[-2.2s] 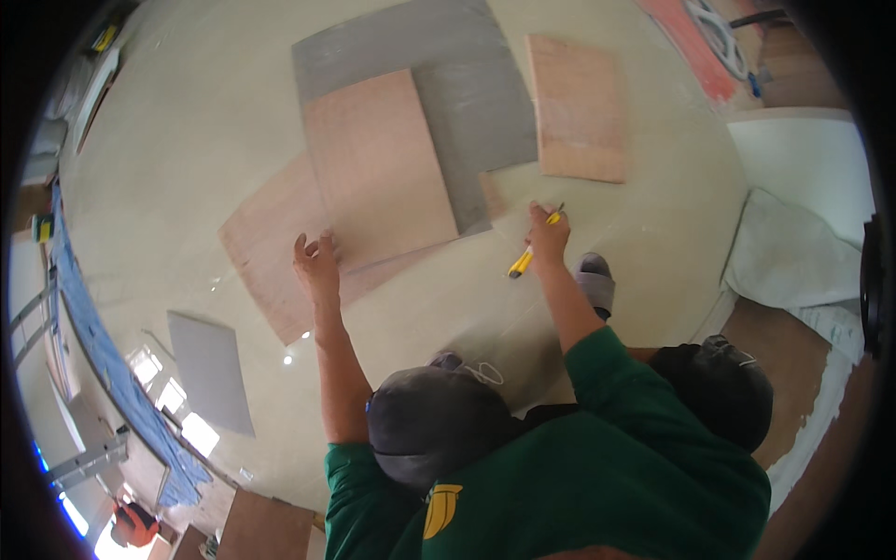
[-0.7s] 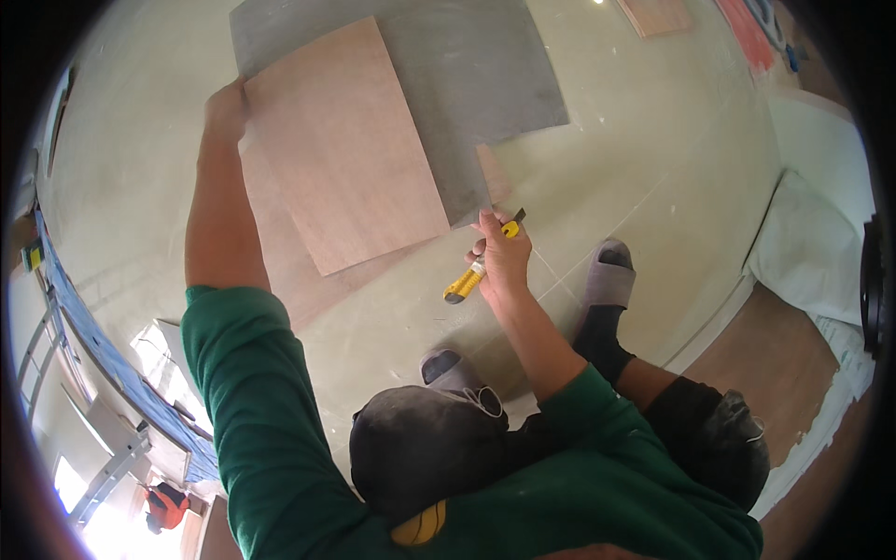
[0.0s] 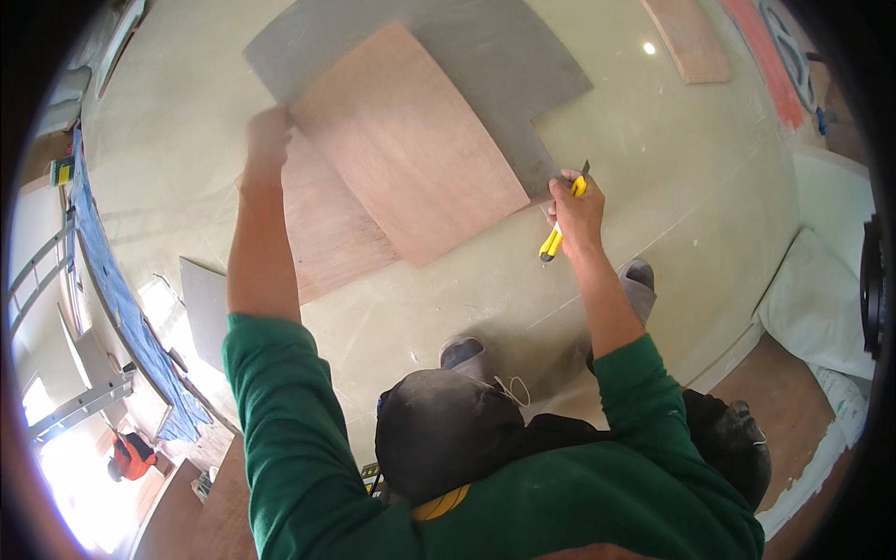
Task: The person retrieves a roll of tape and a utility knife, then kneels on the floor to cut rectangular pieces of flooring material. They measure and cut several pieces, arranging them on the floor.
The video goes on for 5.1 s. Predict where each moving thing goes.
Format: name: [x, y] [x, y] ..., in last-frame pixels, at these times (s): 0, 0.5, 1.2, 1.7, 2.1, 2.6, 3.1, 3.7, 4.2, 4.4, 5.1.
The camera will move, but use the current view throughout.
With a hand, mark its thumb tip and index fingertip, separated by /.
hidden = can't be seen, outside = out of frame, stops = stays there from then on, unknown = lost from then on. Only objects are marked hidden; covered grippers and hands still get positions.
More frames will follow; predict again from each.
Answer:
yellow utility knife: [564, 217] [528, 132] [530, 135] [510, 214] [514, 211] [523, 214] stops
rectangular plywood panel: [407, 144] [390, 203] [385, 172] stops
large notched gray laminate sheet: [427, 63] [301, 138] [288, 149] stops
left hand: [279, 115]/[279, 114] [283, 270]/[288, 266] [318, 292]/[321, 293] [350, 276]/[307, 265] [343, 271]/[313, 270] [341, 275]/[319, 275] stops
right hand: [544, 180]/[552, 172] [500, 106]/[499, 96] [492, 106]/[500, 93] [490, 205]/[503, 185] [497, 197]/[506, 185] [499, 196]/[507, 189] [499, 195]/[509, 189] [501, 196]/[510, 188] [501, 194]/[511, 189] [503, 195]/[515, 191] [503, 194]/[512, 184]

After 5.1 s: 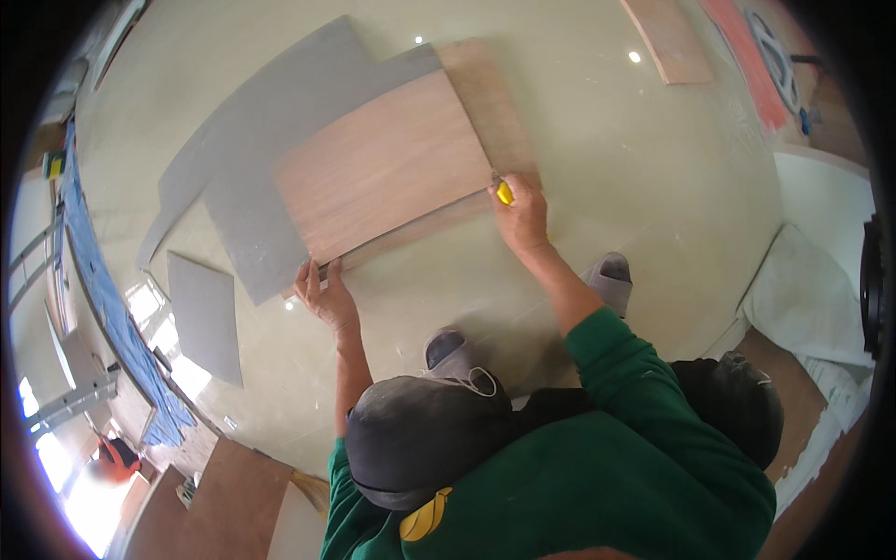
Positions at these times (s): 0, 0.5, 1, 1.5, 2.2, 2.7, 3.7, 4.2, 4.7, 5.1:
yellow utility knife: [512, 203] [515, 204] [514, 202] [512, 201] [518, 98] [478, 28] [450, 18] [457, 21] [460, 19] [459, 3]
left hand: [336, 263]/[319, 260] [332, 263]/[314, 262] [334, 261]/[316, 259] [337, 260]/[318, 258] [314, 174]/[284, 170] [343, 178]/[314, 171] [372, 177]/[348, 171] [362, 173]/[332, 170] [351, 170]/[312, 191] [354, 170]/[314, 192]
right hand: [493, 188]/[502, 179] [490, 190]/[499, 185] [492, 187]/[501, 180] [493, 187]/[502, 180] [495, 77]/[505, 85] [458, 49]/[490, 32] [490, 46]/[508, 36] [484, 46]/[500, 34] [477, 50]/[500, 37] [514, 27]/[522, 13]

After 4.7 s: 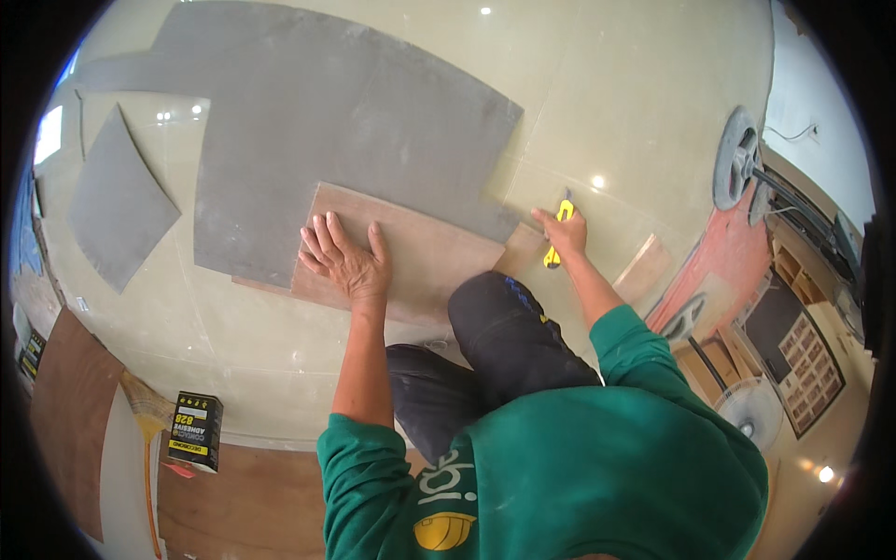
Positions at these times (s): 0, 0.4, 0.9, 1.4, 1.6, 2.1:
yellow utility knife: [559, 232] [574, 216] [556, 215] stops
right hand: [533, 213]/[554, 218] [568, 230]/[583, 221] [551, 401]/[543, 411] [554, 420]/[549, 423] [540, 424]/[538, 426] [551, 398]/[548, 396]

